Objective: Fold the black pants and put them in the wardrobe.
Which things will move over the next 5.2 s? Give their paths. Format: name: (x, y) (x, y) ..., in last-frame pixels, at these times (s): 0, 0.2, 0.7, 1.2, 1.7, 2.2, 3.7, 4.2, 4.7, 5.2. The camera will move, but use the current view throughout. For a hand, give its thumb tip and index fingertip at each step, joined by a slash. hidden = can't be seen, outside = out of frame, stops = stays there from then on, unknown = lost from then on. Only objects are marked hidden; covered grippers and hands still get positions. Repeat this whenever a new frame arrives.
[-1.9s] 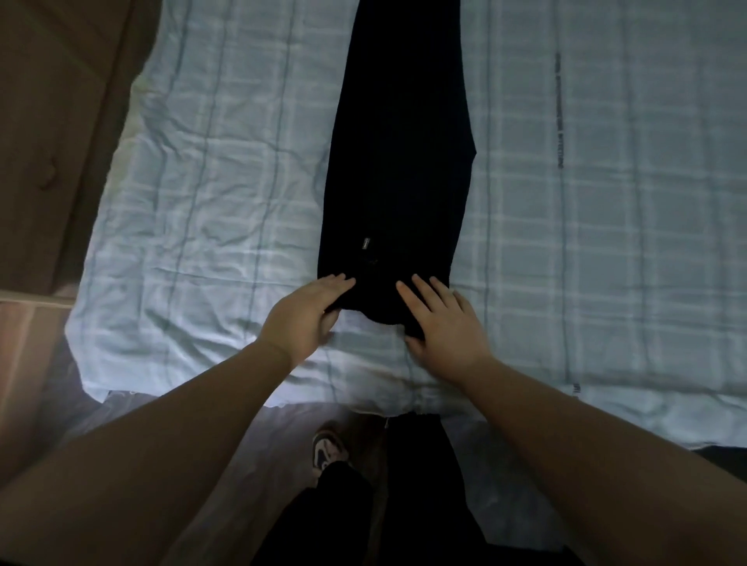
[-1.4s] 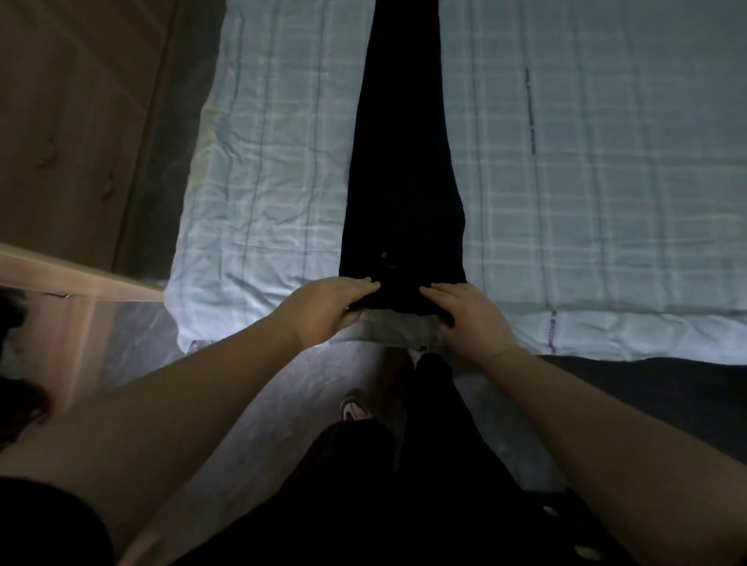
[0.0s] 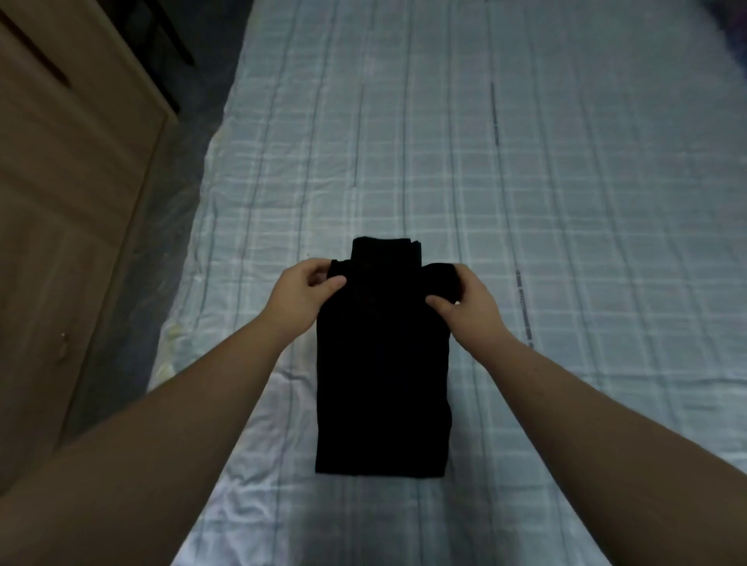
black pants: (384, 359) (383, 341) (387, 327) (386, 334) (386, 330) (385, 331) (382, 399) (383, 393) stops
left hand: (343, 277)/(342, 267) (349, 252)/(348, 247) (357, 235)/(351, 237) (372, 265)/(372, 243) (369, 249)/(367, 235) (369, 250)/(369, 237) (338, 418)/(351, 390) (369, 379)/(364, 348) (357, 389)/(350, 360) (349, 382)/(316, 365)
right hand: (429, 295)/(435, 272) (420, 266)/(427, 247) (415, 245)/(424, 235) (393, 265)/(399, 243) (410, 251)/(420, 237) (415, 255)/(415, 240) (416, 424)/(409, 394) (395, 381)/(403, 352) (407, 391)/(415, 361) (413, 398)/(444, 376)

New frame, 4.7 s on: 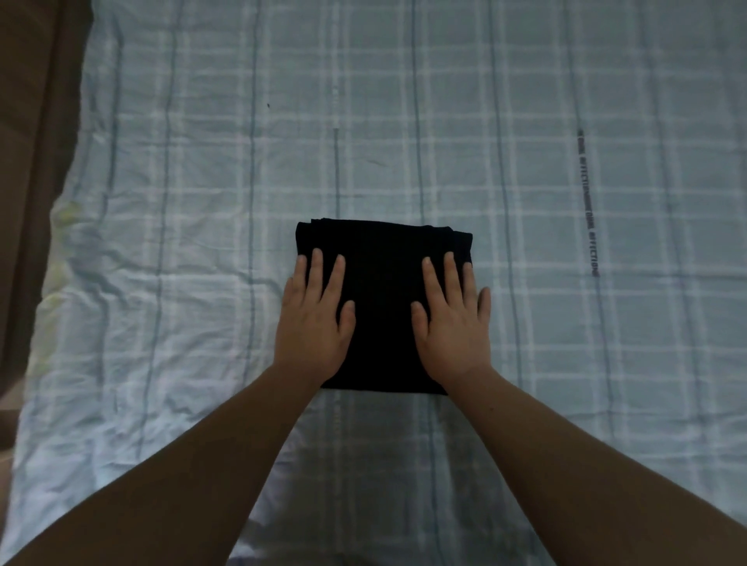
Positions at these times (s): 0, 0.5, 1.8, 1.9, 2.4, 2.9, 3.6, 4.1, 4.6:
left hand: (346, 301)/(335, 260) (334, 290)/(286, 268) unknown
right hand: (419, 301)/(431, 261) (428, 310)/(473, 280) unknown

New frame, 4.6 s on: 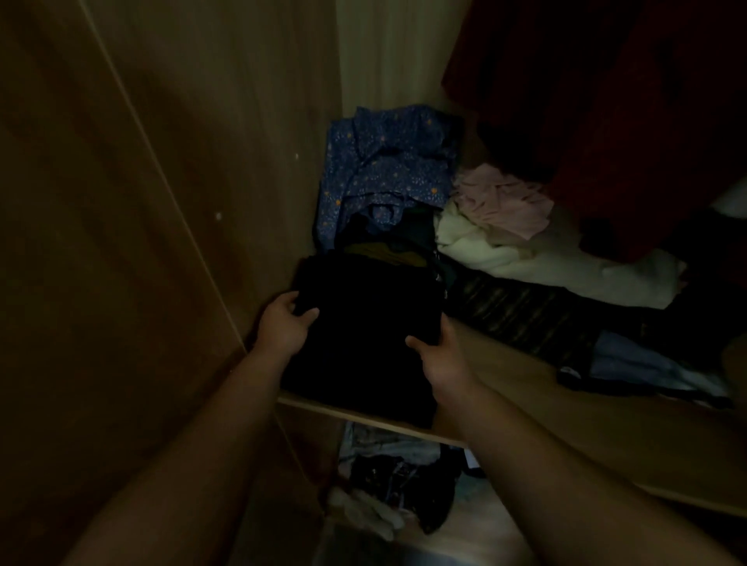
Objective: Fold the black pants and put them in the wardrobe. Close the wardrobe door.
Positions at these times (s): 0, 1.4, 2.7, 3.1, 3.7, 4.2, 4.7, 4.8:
left hand: (318, 310)/(299, 296) (352, 299)/(347, 281) outside unknown
right hand: (403, 335)/(424, 303) (397, 317)/(409, 289) outside unknown

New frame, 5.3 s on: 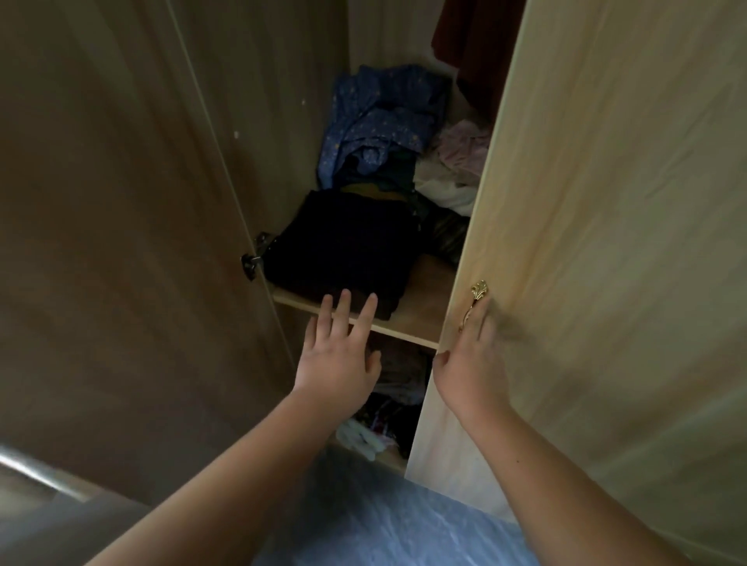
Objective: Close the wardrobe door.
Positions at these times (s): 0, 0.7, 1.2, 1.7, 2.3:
left wooden wardrobe door: (123, 257) (123, 257) (122, 230) (277, 247) (330, 200)
left hand: (378, 346)/(368, 290) outside outside (246, 481)/(240, 404) (417, 363)/(422, 290)
right hand: (442, 354)/(490, 299) (116, 554)/(125, 465) (84, 557)/(95, 463) (310, 523)/(323, 441) (502, 444)/(514, 377)

